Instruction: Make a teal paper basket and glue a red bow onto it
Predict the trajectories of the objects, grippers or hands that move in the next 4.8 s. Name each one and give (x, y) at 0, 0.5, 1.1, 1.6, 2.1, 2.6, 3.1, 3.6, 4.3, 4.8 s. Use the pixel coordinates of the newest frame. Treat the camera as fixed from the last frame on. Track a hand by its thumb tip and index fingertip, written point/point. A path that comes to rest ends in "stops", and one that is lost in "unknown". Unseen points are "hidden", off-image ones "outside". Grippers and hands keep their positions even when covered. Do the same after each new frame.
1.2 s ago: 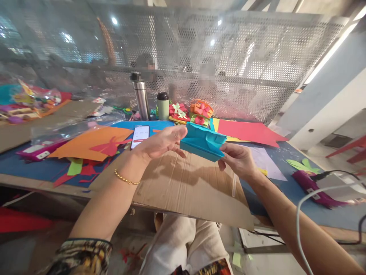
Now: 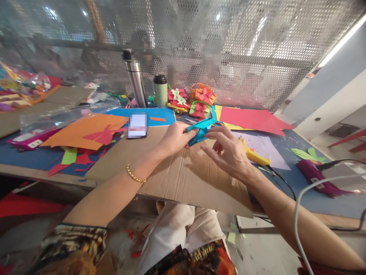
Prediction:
left hand: (200, 130)/(195, 140) (198, 128)/(191, 139) (199, 127)/(191, 139) (200, 127)/(192, 139) (198, 127)/(193, 138) (201, 130)/(196, 141) (204, 133)/(200, 142) (205, 137)/(205, 144) (202, 146)/(213, 141) (202, 144)/(208, 144)
right hand: (201, 145)/(202, 140) (198, 147)/(205, 151) (199, 148)/(200, 154) (196, 149)/(200, 154) (198, 147)/(201, 149) (200, 147)/(201, 150) (196, 146)/(201, 149) (198, 145)/(204, 143) stops

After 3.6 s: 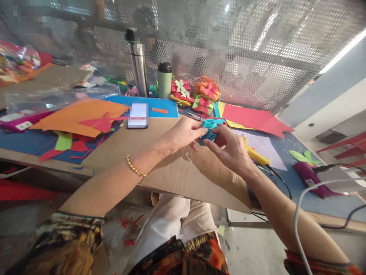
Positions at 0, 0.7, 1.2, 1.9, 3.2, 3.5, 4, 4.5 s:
teal paper basket: (211, 128) (213, 125) (213, 125) (213, 123) (212, 125) (211, 124) (212, 120) (216, 120)
left hand: (209, 132)/(209, 139) (206, 141)/(218, 137) (206, 139)/(212, 140) (206, 135)/(207, 142) (207, 134)/(199, 146) (205, 130)/(199, 141) (211, 125)/(197, 128) (209, 112)/(199, 120)
right hand: (202, 140)/(208, 138) (207, 137)/(208, 138) (203, 136)/(206, 136) (209, 131)/(210, 133) (210, 131)/(215, 134) (206, 133)/(212, 130) (228, 127)/(228, 111) (221, 128)/(225, 109)

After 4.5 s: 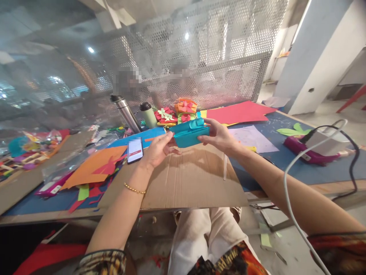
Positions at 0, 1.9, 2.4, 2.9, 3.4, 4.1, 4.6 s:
teal paper basket: (190, 134) (187, 133) (195, 136) (199, 138) (200, 137) (198, 137) (194, 137)
left hand: (176, 133)/(178, 139) (183, 143)/(177, 129) (189, 146)/(186, 133) (192, 150)/(190, 137) (194, 150)/(192, 133) (196, 149)/(195, 136) (193, 148)/(189, 141)
right hand: (195, 138)/(197, 121) (194, 134)/(190, 127) (193, 139)/(198, 127) (196, 139)/(201, 124) (198, 137)/(203, 124) (199, 134)/(198, 130) (200, 129)/(199, 125)

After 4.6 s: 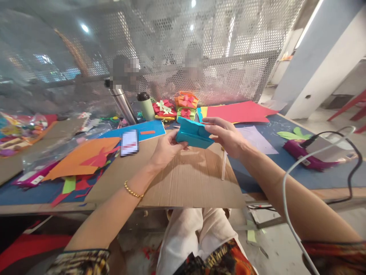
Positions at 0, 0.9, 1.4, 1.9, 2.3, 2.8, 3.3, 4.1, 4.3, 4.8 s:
teal paper basket: (194, 134) (191, 129) (189, 134) (194, 141) (194, 140) (198, 139) (196, 140) (197, 146) stops
left hand: (193, 144)/(188, 138) (184, 134)/(182, 131) (186, 138)/(185, 130) (194, 148)/(188, 143) (195, 149)/(192, 137) (193, 139)/(197, 137) (193, 140)/(196, 142) (191, 150)/(195, 146) (190, 154)/(195, 148) (189, 151)/(188, 152)
right hand: (202, 125)/(200, 121) (194, 138)/(197, 128) (192, 143)/(196, 130) unknown

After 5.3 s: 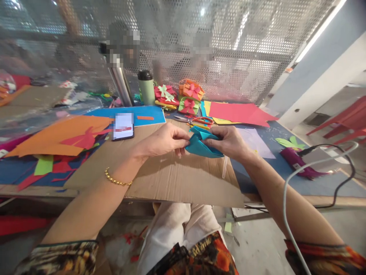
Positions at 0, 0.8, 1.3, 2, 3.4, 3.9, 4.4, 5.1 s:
teal paper basket: (203, 143) (203, 143) (202, 140) (196, 132) stops
yellow hot glue gun: (228, 146) (228, 146) (228, 146) (237, 138) (234, 133) (235, 140) (236, 142) (239, 143)
left hand: (190, 146)/(195, 148) (193, 144)/(187, 147) (192, 141)/(187, 143) (182, 133)/(186, 139) (183, 133)/(190, 139) (186, 134)/(195, 140) (186, 134)/(202, 130) (188, 135)/(202, 130)
right hand: (201, 141)/(210, 145) (212, 125)/(206, 136) (263, 110)/(259, 117) (234, 142)/(238, 145) (241, 141)/(231, 145) (240, 149)/(232, 149) (244, 150)/(235, 149) (246, 149)/(236, 148)

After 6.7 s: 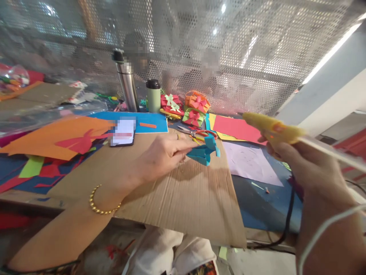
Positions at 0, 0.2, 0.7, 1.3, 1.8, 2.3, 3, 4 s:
teal paper basket: (203, 150) (208, 151) (212, 161) (215, 170) (215, 170) (211, 165) (213, 166) (209, 144)
yellow hot glue gun: (244, 157) (244, 155) (237, 163) stops
left hand: (188, 149)/(205, 146) (194, 148)/(204, 146) (202, 159)/(208, 155) (207, 166)/(214, 166) (206, 178)/(212, 166) (204, 172)/(204, 168) (212, 172)/(207, 166) (196, 151)/(193, 144)

